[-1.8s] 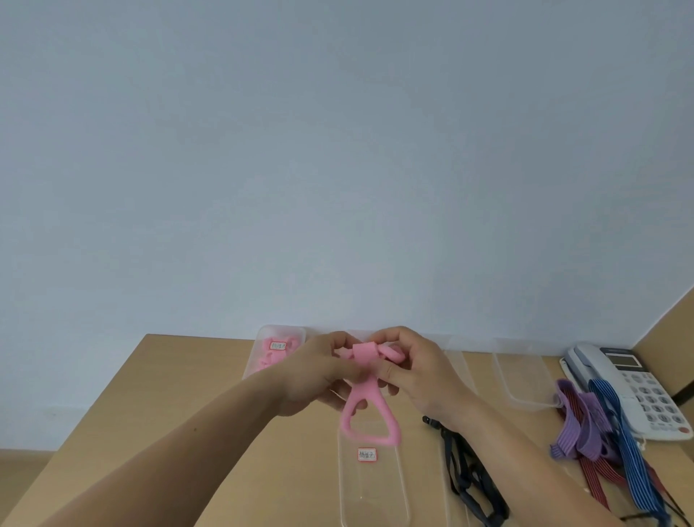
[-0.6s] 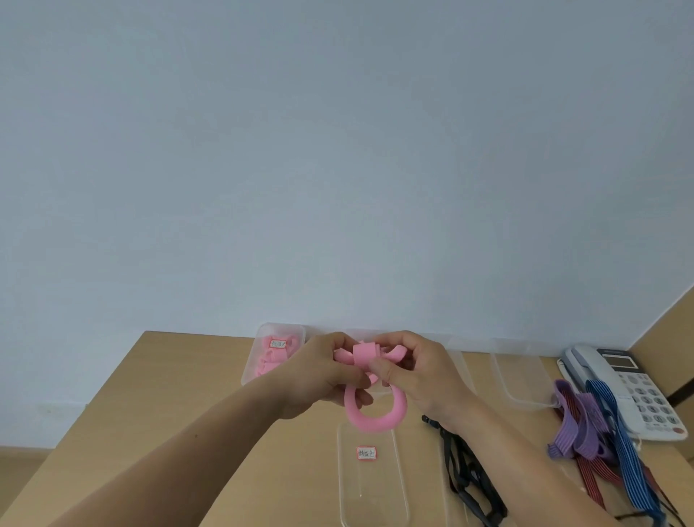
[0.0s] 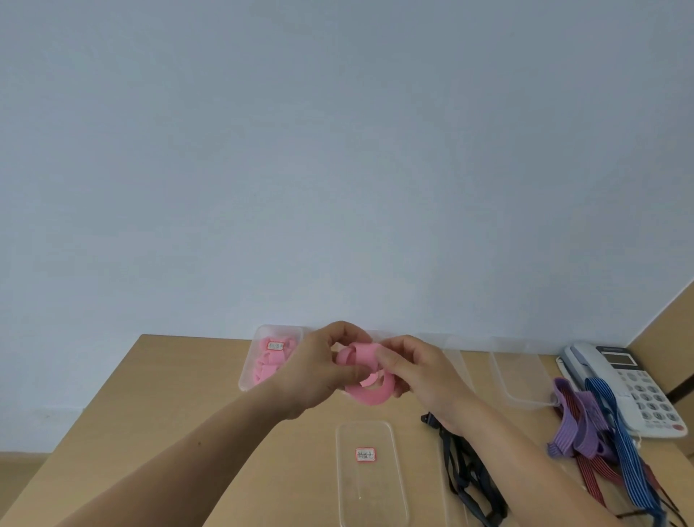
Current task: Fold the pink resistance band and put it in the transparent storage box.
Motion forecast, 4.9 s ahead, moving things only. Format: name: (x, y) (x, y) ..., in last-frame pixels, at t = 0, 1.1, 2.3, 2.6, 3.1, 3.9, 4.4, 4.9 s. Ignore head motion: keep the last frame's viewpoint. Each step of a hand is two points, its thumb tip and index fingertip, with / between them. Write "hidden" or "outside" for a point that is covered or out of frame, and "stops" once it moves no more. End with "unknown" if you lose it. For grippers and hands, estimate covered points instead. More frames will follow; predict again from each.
pink resistance band: (367, 367) (363, 347) (357, 356) (353, 355) (337, 358) (362, 376) stops
left hand: (368, 374)/(366, 347) (369, 368)/(357, 344) (352, 349)/(360, 365) (346, 346)/(355, 362) (333, 359)/(337, 365) (341, 358)/(345, 372) (343, 366)/(361, 343) (346, 371)/(362, 346)
right hand: (373, 351)/(372, 353) (376, 354)/(378, 339) (377, 356)/(379, 353) (373, 350)/(378, 352) (343, 372)/(346, 346) (373, 390)/(380, 381) (376, 386)/(369, 374) (371, 385)/(377, 377)

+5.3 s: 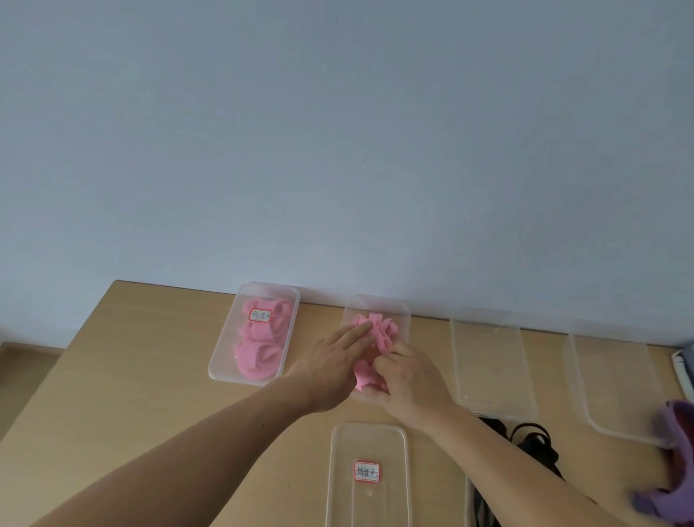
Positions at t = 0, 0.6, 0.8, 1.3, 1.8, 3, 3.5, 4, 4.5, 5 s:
transparent lid with label: (369, 490) (369, 490) (369, 490) (369, 490) (369, 490) (368, 489) (344, 438) (364, 352) (371, 353) (372, 353)
left hand: (354, 363)/(374, 327) (365, 360)/(374, 325) (365, 361)/(371, 325) (363, 350)/(368, 327) (360, 355)/(368, 324) (303, 470)/(313, 437) (302, 425)/(311, 408) (328, 329)/(324, 345) (341, 324)/(342, 329) (341, 327)/(345, 296)
right hand: (369, 392)/(387, 387) (376, 375)/(379, 366) (382, 372)/(384, 359) (378, 372)/(378, 349) (376, 369)/(380, 347) (338, 510)/(407, 486) (356, 439)/(359, 429) (397, 330)/(400, 347) (396, 326)/(408, 341) (399, 321)/(411, 335)

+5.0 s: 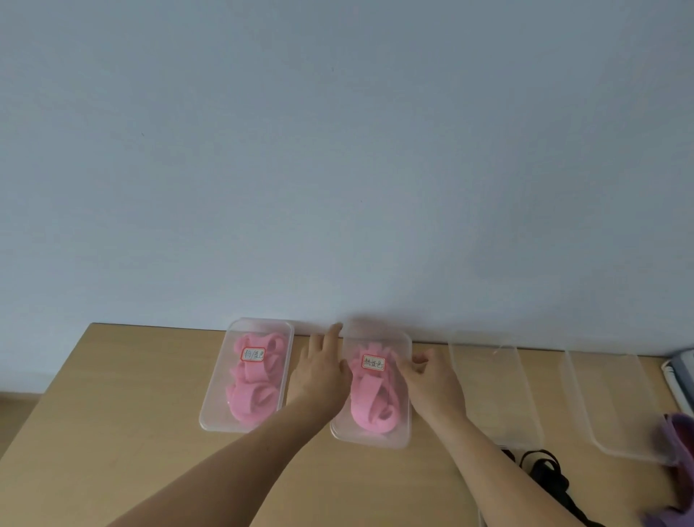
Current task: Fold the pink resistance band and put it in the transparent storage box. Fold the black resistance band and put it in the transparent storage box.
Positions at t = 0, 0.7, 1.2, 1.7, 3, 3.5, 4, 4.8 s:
left hand: (338, 360)/(340, 327) (395, 378)/(381, 332) (392, 378)/(382, 341) (391, 375)/(379, 338) (381, 377)/(370, 337) (382, 376)/(369, 334) (383, 379)/(364, 334) (391, 378)/(394, 350)
right hand: (398, 351)/(411, 363) (411, 343)/(414, 364) (409, 332)/(407, 347) (406, 327)/(405, 336) (400, 367)/(402, 392) (397, 414)/(399, 427) (396, 427)/(395, 435) (445, 420)/(443, 421)

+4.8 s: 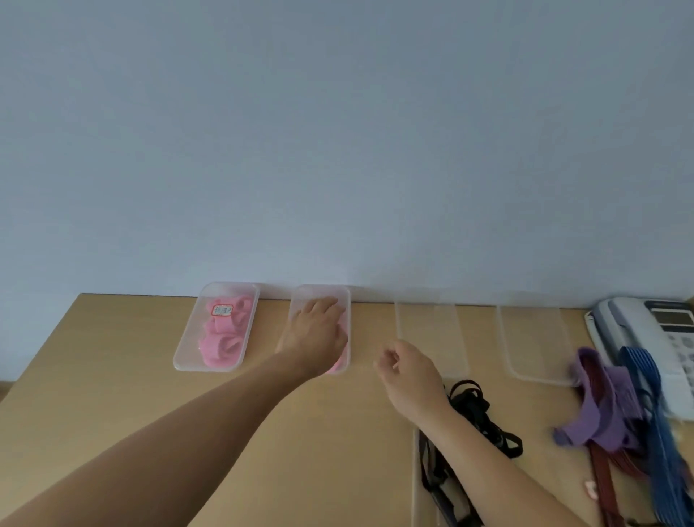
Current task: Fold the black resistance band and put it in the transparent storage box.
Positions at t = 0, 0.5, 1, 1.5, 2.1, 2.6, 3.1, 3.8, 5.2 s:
transparent lid with label: (319, 328) (330, 355) stops
black resistance band with hooks: (442, 473) (442, 473) (453, 447) (487, 444) (547, 411) (593, 403) (546, 380) (560, 361) (538, 330)
left hand: (338, 322)/(343, 302) (389, 436)/(406, 417) (430, 456)/(435, 430) (505, 396)/(510, 376) (590, 284)/(599, 294) outside/(679, 231) (483, 232)/(482, 221) (474, 224)/(466, 223) (502, 259)/(531, 243)
right hand: (381, 353)/(382, 357) (474, 460)/(473, 451) (477, 507)/(512, 521) (544, 368)/(541, 393) (645, 306)/(627, 341) outside/(661, 264) (540, 322)/(535, 338) (548, 319)/(546, 288) (579, 261)/(535, 286)

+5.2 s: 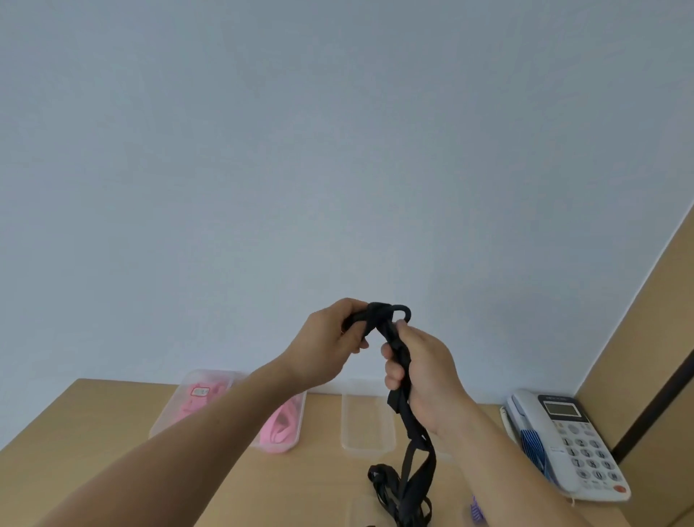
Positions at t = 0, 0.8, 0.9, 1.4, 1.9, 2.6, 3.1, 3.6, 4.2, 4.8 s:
black resistance band with hooks: (400, 375) (409, 360) (398, 349) (393, 345) (393, 345) (381, 344) (386, 339) (382, 333) (393, 334) (380, 343)
left hand: (357, 321)/(371, 314) (368, 360)/(378, 356) (373, 353)/(382, 350) (348, 328)/(366, 319) (361, 321)/(375, 344) (358, 343)/(361, 336) (364, 328)/(365, 344) (368, 344)/(370, 350) (369, 347)/(368, 316) (369, 347)/(369, 338)
right hand: (394, 324)/(378, 337) (405, 303)/(392, 321) (401, 307)/(385, 321) (395, 334)/(378, 339) (393, 320)/(377, 343) (383, 336)/(363, 349) (387, 322)/(373, 336) (388, 325)/(364, 353) (392, 319)/(371, 342) (386, 347)/(364, 363)

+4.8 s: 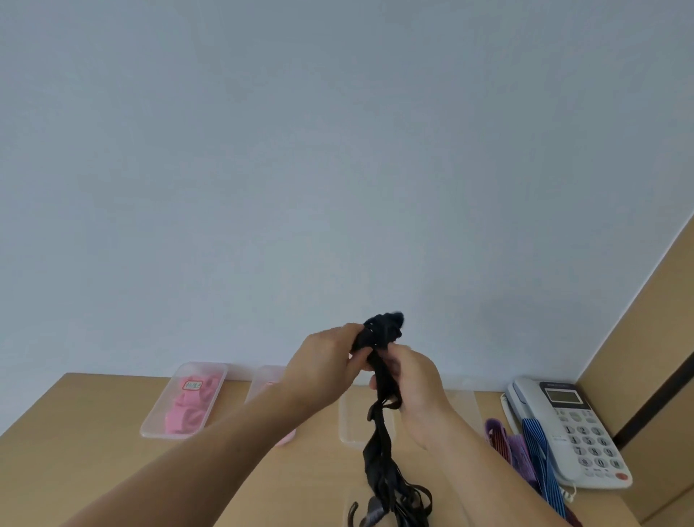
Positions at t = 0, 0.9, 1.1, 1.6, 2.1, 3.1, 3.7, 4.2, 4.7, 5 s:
black resistance band with hooks: (378, 337) (389, 338) (378, 332) (380, 343) (371, 340) (366, 355) (364, 374) (352, 370) (345, 357) (342, 354)
left hand: (367, 343)/(366, 332) (371, 358)/(372, 333) (363, 345)/(364, 329) (356, 360)/(372, 336) (362, 353)/(367, 345) (358, 363)/(367, 357) (351, 392)/(358, 356) (352, 364)/(343, 365) (341, 345)/(363, 349) (337, 349)/(361, 351)
right hand: (385, 342)/(362, 359) (376, 343)/(369, 353) (378, 341)/(367, 368) (377, 338)/(360, 361) (368, 357)/(366, 378) (377, 341)/(347, 355) (357, 379)/(361, 378) (389, 344)/(380, 357) (362, 350)/(356, 326) (360, 348)/(363, 321)

